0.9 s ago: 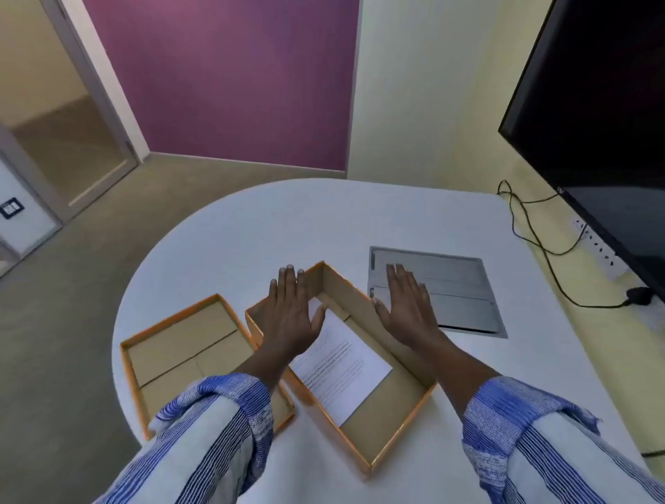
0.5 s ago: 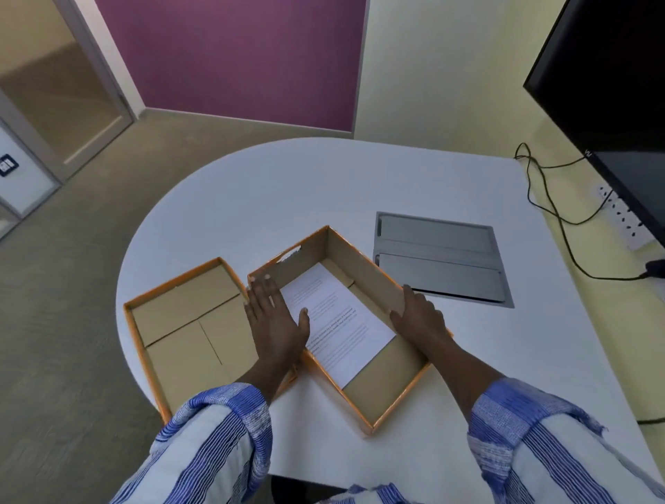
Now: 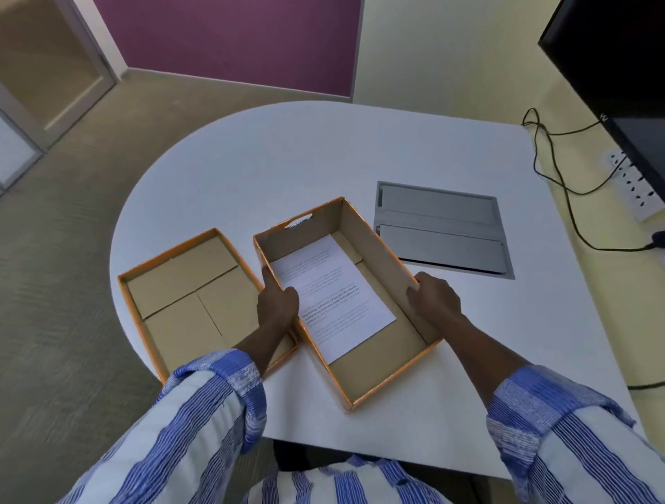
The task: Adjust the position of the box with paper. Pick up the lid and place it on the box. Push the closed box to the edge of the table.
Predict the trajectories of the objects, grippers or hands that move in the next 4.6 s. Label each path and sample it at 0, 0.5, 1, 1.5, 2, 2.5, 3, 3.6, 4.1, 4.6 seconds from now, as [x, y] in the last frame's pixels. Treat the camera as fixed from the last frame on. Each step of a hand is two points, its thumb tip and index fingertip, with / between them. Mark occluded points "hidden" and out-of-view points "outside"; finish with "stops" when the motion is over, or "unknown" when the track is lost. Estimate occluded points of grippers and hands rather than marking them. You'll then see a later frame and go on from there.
orange cardboard box base: [348, 301] [364, 321] [364, 331] stops
orange box lid: [203, 307] [203, 307] [203, 307] [196, 317] [194, 322] [183, 275] [247, 252] [360, 297] [387, 307] [379, 310]
left hand: [286, 291]/[265, 266] [311, 273]/[316, 245] [299, 252]/[290, 255] [180, 308]/[159, 309] [145, 358]/[144, 359] [129, 259]/[157, 284] [200, 247]/[210, 266] [315, 267]/[306, 287] [344, 277]/[317, 278] [341, 291]/[310, 286]
right hand: [415, 289]/[416, 288] [424, 301]/[429, 295] [385, 288]/[411, 263] [241, 308]/[254, 271] [237, 331]/[259, 299] [157, 293]/[172, 302] [264, 226]/[268, 229] [416, 299]/[406, 298] [432, 324]/[435, 319] [428, 335]/[437, 338]

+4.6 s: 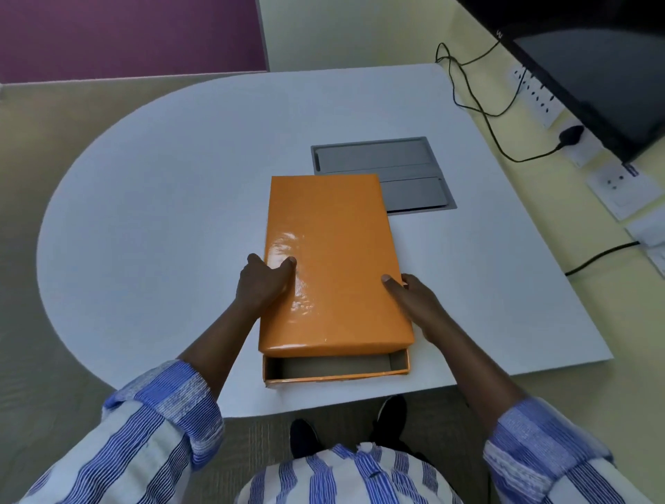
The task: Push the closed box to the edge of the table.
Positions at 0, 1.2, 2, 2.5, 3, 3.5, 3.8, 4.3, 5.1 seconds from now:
orange cardboard box base: [335, 296] [335, 296] [335, 296] [335, 296] [324, 283] [363, 275] [443, 262] [535, 270] [558, 268]
orange box lid: [332, 263] [322, 275] [323, 274] [323, 274] [323, 275] [364, 265] [451, 250] [546, 258] [570, 259]
left hand: [294, 257]/[264, 261] [300, 349]/[263, 314] [312, 265]/[278, 229] [313, 267]/[283, 232] [255, 256]/[282, 266] [311, 256]/[326, 264] [402, 247]/[388, 250] [499, 252]/[475, 257] [525, 255]/[500, 261]
right hand: [383, 274]/[395, 277] [367, 360]/[381, 324] [328, 267]/[357, 229] [327, 262]/[355, 229] [373, 253]/[371, 271] [421, 239]/[412, 256] [496, 230]/[519, 221] [522, 267]/[537, 238] [538, 269]/[554, 241]

